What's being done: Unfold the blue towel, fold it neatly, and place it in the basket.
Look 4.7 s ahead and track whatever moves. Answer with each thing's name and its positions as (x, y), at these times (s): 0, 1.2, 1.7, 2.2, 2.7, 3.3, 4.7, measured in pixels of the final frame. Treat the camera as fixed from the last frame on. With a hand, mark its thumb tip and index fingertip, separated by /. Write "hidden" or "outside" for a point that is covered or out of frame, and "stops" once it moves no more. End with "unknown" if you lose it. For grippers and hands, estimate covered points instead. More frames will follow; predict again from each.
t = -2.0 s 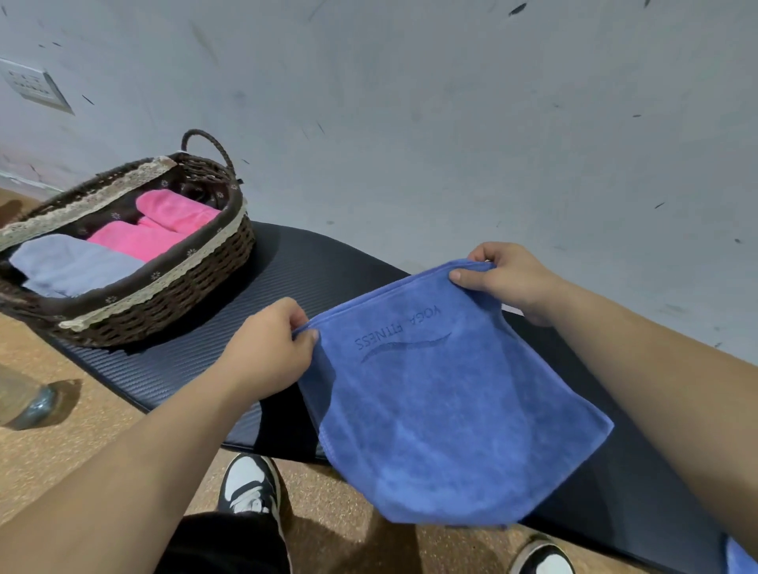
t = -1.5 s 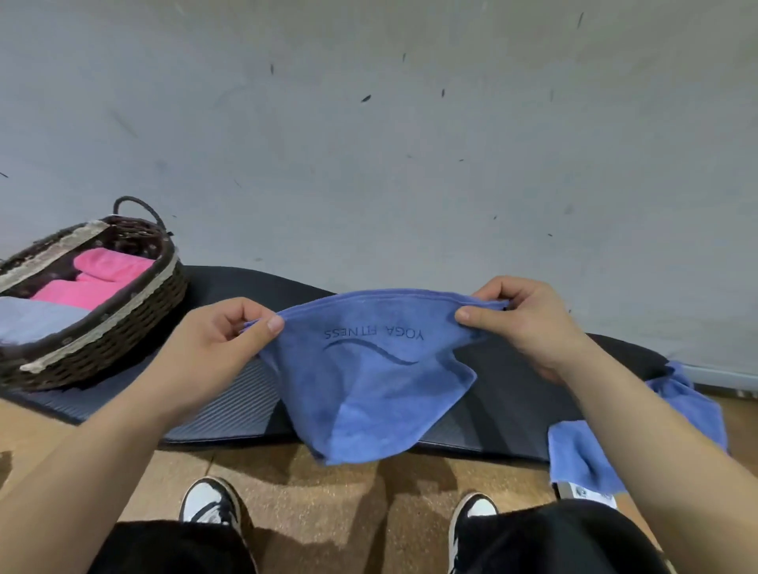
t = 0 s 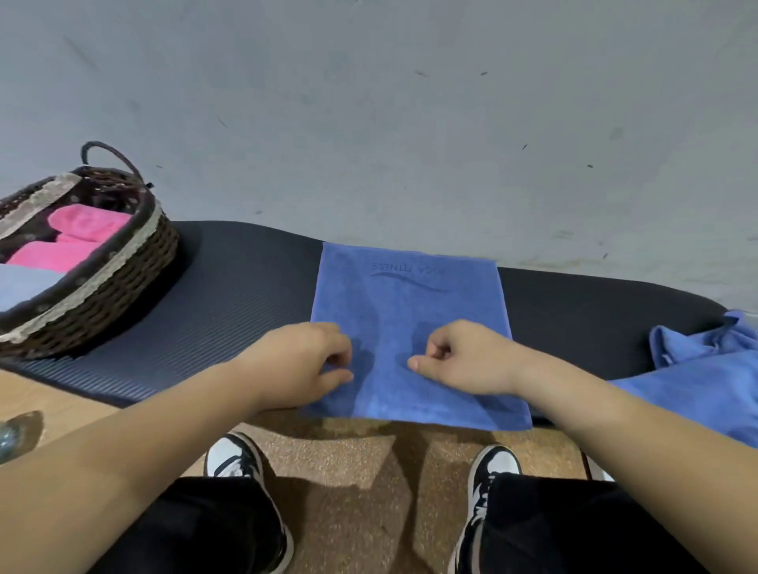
blue towel: (405, 331) (407, 318) (409, 328) (407, 329) (407, 328) (412, 349) (406, 318)
left hand: (349, 377)/(338, 371) (304, 379)/(307, 349) (320, 381)/(339, 367) (305, 408)/(317, 368) (297, 364)/(316, 352) (319, 349)/(304, 360) (386, 306)/(365, 272)
right hand: (410, 361)/(441, 373) (501, 378)/(508, 386) (501, 376)/(507, 384) (499, 398)/(507, 402) (502, 394)/(511, 399) (501, 345)/(517, 354) (431, 305)/(441, 273)

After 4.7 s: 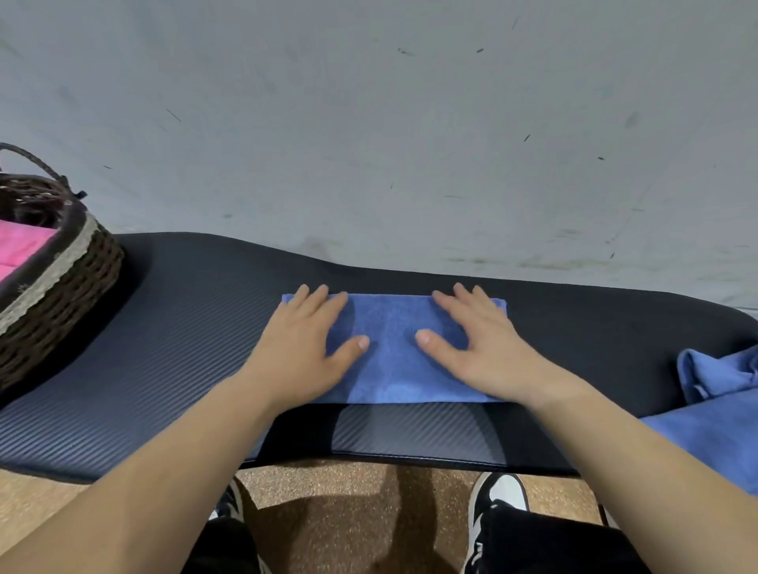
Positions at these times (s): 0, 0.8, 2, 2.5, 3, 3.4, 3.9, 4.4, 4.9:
blue towel: (393, 349) (355, 366) (427, 369) (415, 367) (447, 368) (462, 367) (453, 361) (326, 355) (57, 328)
left hand: (368, 339)/(344, 293) (300, 350)/(292, 343) (407, 334)/(362, 286) (398, 343)/(366, 338) (449, 332)/(428, 305) (452, 345)/(448, 321) (462, 358)/(445, 302) (320, 386)/(314, 349) (68, 309)/(70, 266)
right hand: (422, 334)/(433, 291) (389, 407)/(411, 314) (448, 330)/(463, 340) (417, 405)/(423, 314) (424, 396)/(433, 348) (470, 357)/(450, 323) (464, 307)/(454, 303) (375, 314)/(366, 318) (182, 330)/(202, 350)

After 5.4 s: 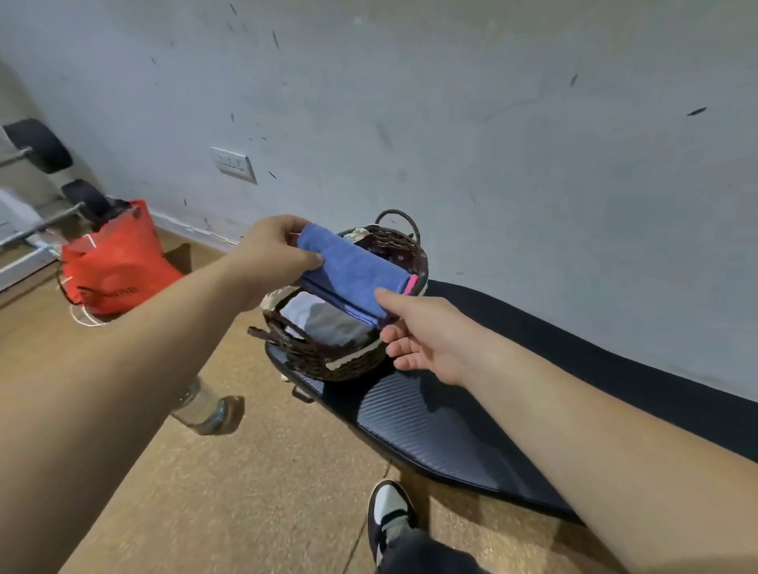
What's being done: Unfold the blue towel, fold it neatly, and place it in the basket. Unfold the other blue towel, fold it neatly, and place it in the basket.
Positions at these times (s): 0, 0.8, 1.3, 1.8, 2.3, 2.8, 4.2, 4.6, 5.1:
blue towel: (351, 276) (359, 300) (356, 297) (358, 285) (365, 285) (330, 265) stops
left hand: (316, 259)/(319, 238) (342, 284)/(326, 282) (339, 287)/(327, 263) (352, 269)/(331, 250) (392, 288)/(365, 272) (456, 282)/(443, 271) outside outside outside
right hand: (376, 293)/(379, 319) (422, 299)/(409, 299) (428, 296)/(416, 297) (442, 292)/(432, 292) (452, 299)/(442, 299) (525, 319)/(510, 321) outside outside outside

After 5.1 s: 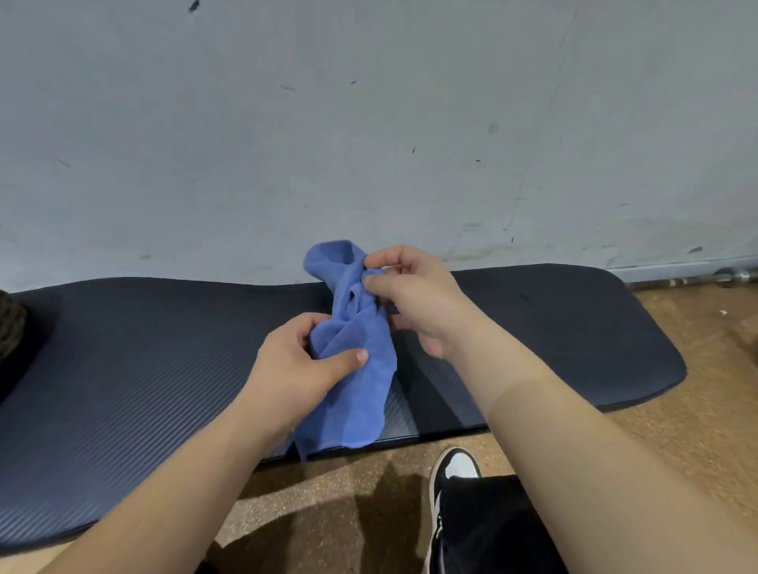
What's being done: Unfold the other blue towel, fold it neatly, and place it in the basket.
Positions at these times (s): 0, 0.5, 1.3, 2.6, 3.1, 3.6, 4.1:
blue towel: (353, 349) (323, 362) (332, 354) (360, 371) (312, 346) (305, 444) (319, 374)
left hand: (361, 351)/(347, 333) (299, 323)/(305, 327) (290, 337)/(297, 304) (339, 313)/(330, 294) (235, 288)/(192, 280) (103, 367)/outside (209, 292)/(210, 295)
right hand: (370, 283)/(364, 267) (347, 311)/(369, 323) (340, 307)/(340, 329) (384, 238)/(443, 275) (433, 167)/(500, 222) (547, 185)/(617, 243) (453, 244)/(478, 260)

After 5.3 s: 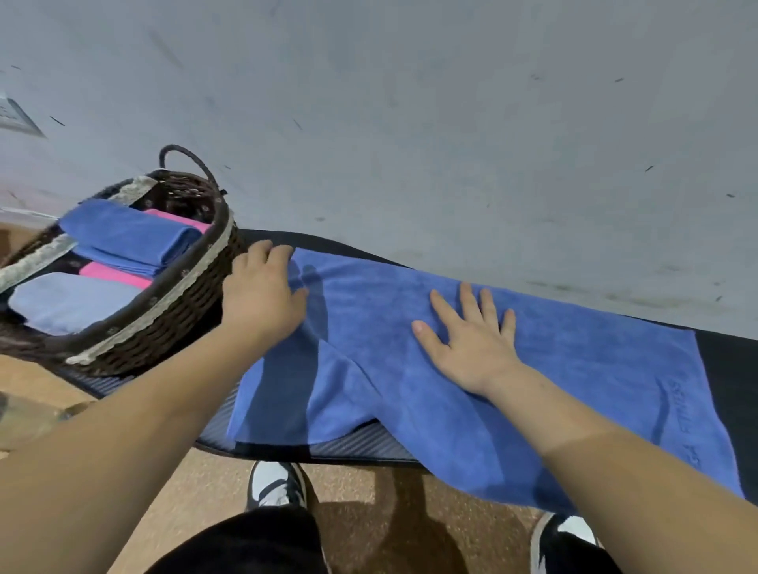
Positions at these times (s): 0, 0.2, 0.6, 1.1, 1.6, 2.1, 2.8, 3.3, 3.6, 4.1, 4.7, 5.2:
blue towel: (474, 379) (478, 376) (492, 372) (482, 379) (480, 374) (475, 381) (444, 377) (457, 375) (458, 377) (489, 384) (497, 387) (560, 410)
left hand: (303, 290)/(285, 254) (359, 310)/(328, 276) (330, 353)/(307, 333) (288, 414)/(278, 342) (257, 382)/(238, 387) (330, 392)/(310, 330) (548, 462)/(542, 381) (672, 499)/(646, 412) (662, 515)/(653, 428) outside/(744, 522) (752, 502)/outside outside
right hand: (417, 324)/(434, 292) (401, 324)/(420, 292) (400, 339)/(412, 300) (412, 413)/(414, 364) (393, 421)/(399, 367) (396, 437)/(408, 371) (597, 360)/(606, 336) (664, 335)/(675, 326) (673, 326)/(672, 330) (710, 344)/(716, 337) (714, 345)/(731, 344) outside

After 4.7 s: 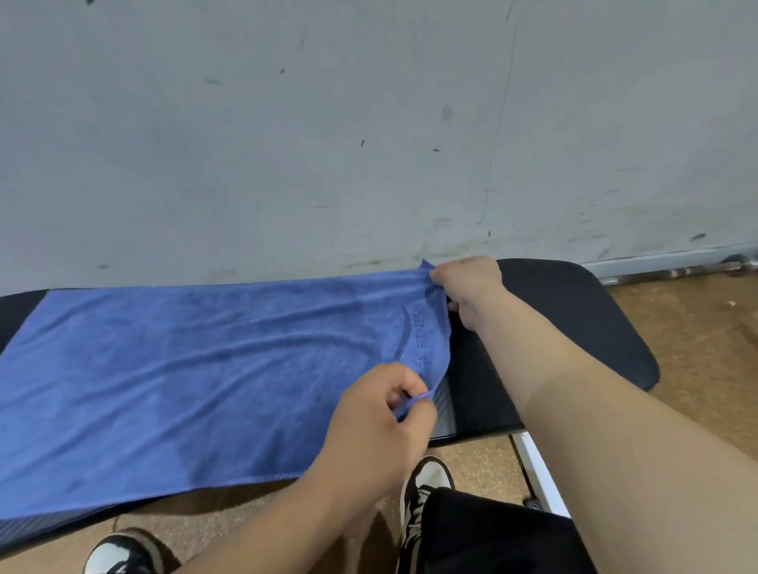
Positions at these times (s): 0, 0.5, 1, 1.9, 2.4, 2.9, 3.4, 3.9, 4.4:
blue towel: (213, 385) (253, 387) (216, 387) (126, 399) (157, 399) (185, 417) (227, 395) (169, 400) (76, 473)
left hand: (424, 402)/(424, 412) (493, 391)/(485, 404) (183, 394)/(166, 413) outside (17, 448)/outside (47, 401)/(33, 408) (56, 391)/(40, 395) (2, 387)/outside outside
right hand: (433, 278)/(441, 273) (495, 253)/(506, 259) (275, 246)/(283, 251) (88, 250)/(92, 249) (141, 342)/(172, 315) (179, 332)/(237, 352) (222, 301)/(221, 291) (193, 275)/(188, 265) (217, 351)/(290, 310)

